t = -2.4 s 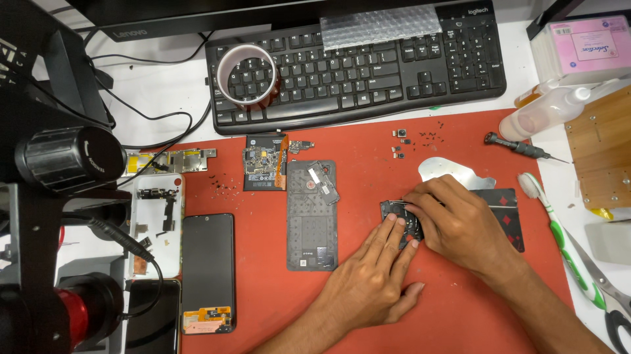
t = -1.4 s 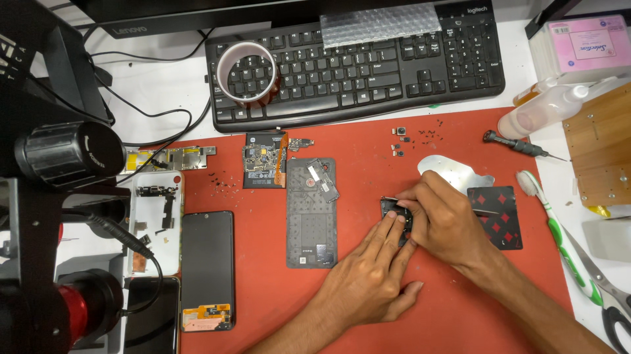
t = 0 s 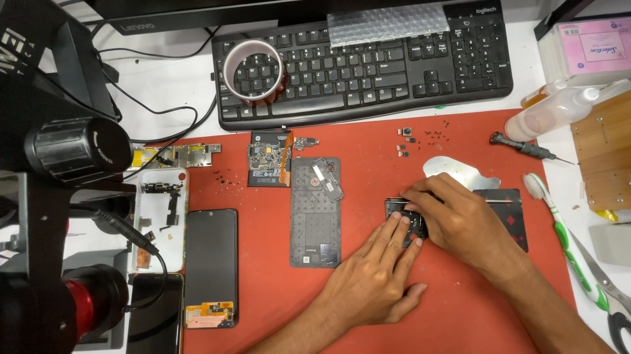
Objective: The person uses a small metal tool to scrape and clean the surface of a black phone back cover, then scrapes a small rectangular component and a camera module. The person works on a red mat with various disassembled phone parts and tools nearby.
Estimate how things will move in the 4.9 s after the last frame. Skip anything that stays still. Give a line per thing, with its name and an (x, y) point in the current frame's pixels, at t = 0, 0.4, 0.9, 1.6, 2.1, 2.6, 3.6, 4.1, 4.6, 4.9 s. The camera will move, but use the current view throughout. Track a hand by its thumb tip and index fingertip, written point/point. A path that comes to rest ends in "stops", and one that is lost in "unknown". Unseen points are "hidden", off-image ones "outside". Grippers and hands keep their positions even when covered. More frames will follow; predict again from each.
metal tweezers: (434, 201) (434, 200) (436, 206) (426, 213) (429, 219) (433, 218) (433, 200) (424, 198) (424, 199) (441, 192)
left hand: (425, 281)/(418, 237) (424, 281)/(417, 237) (423, 281)/(416, 236) (419, 272)/(411, 239) (390, 229)/(388, 208) (374, 224)/(386, 216) (347, 197)/(353, 198) (239, 171)/(238, 182) (206, 185)/(214, 177) (237, 177)/(237, 176)
right hand: (414, 201)/(404, 193) (418, 194)/(403, 195) (424, 198)/(406, 204) (416, 202)/(400, 207) (420, 207)/(402, 213) (401, 219)/(401, 214) (407, 195)/(408, 193) (406, 195)/(410, 191) (406, 194)/(408, 191) (417, 182)/(424, 178)

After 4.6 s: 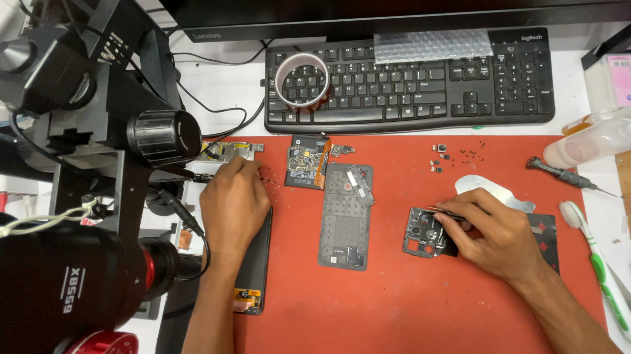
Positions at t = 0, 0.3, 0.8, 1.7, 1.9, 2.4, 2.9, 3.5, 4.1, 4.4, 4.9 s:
metal tweezers: (457, 216) (475, 211) (466, 243) (459, 218) (461, 217) (459, 221) stops
left hand: (250, 182)/(256, 176) (278, 178)/(279, 176) (421, 259)/(390, 245) (412, 248)/(411, 226) (403, 242)/(412, 226) stops
right hand: (439, 210)/(442, 207) (452, 199)/(459, 197) (438, 230)/(443, 218) (456, 218)/(439, 206) (458, 216)/(441, 210) (452, 218)/(432, 214) (444, 214)/(433, 209) (448, 219)/(436, 217) (440, 220)/(426, 214) (446, 220)/(436, 220) (441, 220)/(435, 221)

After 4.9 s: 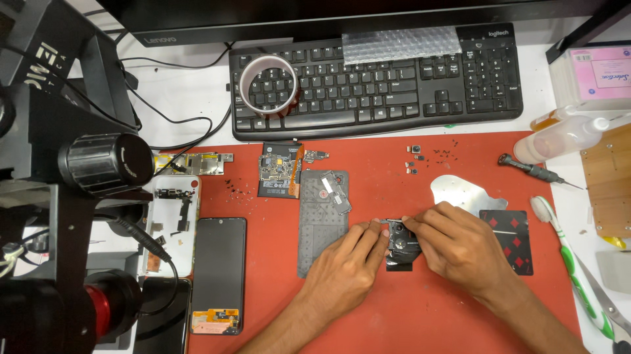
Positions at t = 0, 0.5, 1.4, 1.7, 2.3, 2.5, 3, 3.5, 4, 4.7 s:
black phone camera cover plate: (400, 242) (402, 241) (397, 243) (398, 246) (399, 249) (399, 249) (399, 249) (399, 249) (399, 249) (402, 256)
metal tweezers: (432, 225) (434, 224) (430, 223) (424, 226) (421, 231) (420, 232) (428, 226) (427, 225) (429, 225) (435, 230)
left hand: (383, 246)/(384, 229) (384, 245)/(383, 229) (386, 245)/(377, 239) (369, 237)/(378, 236) (370, 230)/(377, 233) (366, 232)/(376, 232) (291, 196)/(284, 211) (221, 203)/(226, 196) (397, 266)/(357, 256) (399, 273)/(375, 258)
right hand: (415, 223)/(409, 223) (419, 222)/(408, 222) (415, 220)/(406, 218) (412, 225)/(403, 218) (404, 234)/(399, 225) (407, 233)/(401, 225) (414, 224)/(407, 216) (413, 225)/(405, 217) (413, 227)/(406, 218) (417, 232)/(415, 225)

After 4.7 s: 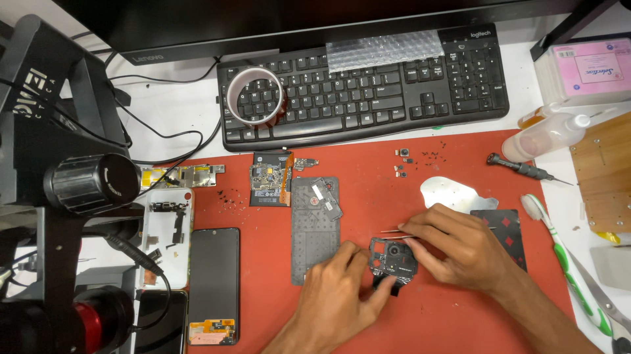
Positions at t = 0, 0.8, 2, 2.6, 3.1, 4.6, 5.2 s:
metal tweezers: (424, 233) (420, 226) (421, 234) (424, 232) (423, 234) (427, 236) (436, 223)
left hand: (391, 277)/(368, 262) (396, 280)/(373, 243) (396, 281)/(373, 241) (392, 281)/(375, 245) (370, 253)/(378, 242) (380, 254)/(387, 235) (383, 250)/(379, 236)
right hand: (407, 236)/(404, 228) (414, 225)/(403, 225) (409, 233)/(398, 236) (409, 227)/(397, 224) (414, 234)/(407, 225) (419, 235)/(415, 234) (423, 221)/(419, 221)

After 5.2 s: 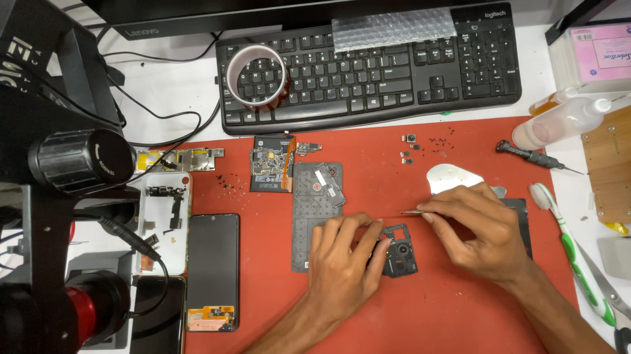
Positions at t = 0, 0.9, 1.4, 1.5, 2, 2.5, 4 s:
left hand: (386, 237)/(382, 223) (324, 216)/(324, 225) (238, 177)/(214, 163) (244, 175)/(214, 163) (405, 269)/(380, 234) (405, 268)/(388, 234) (327, 211)/(333, 221)
right hand: (427, 208)/(423, 207) (425, 220)/(421, 216) (433, 219)/(430, 222) (431, 219)/(427, 221) (430, 221)/(427, 223) (433, 221)/(429, 220) (431, 218)/(420, 210)

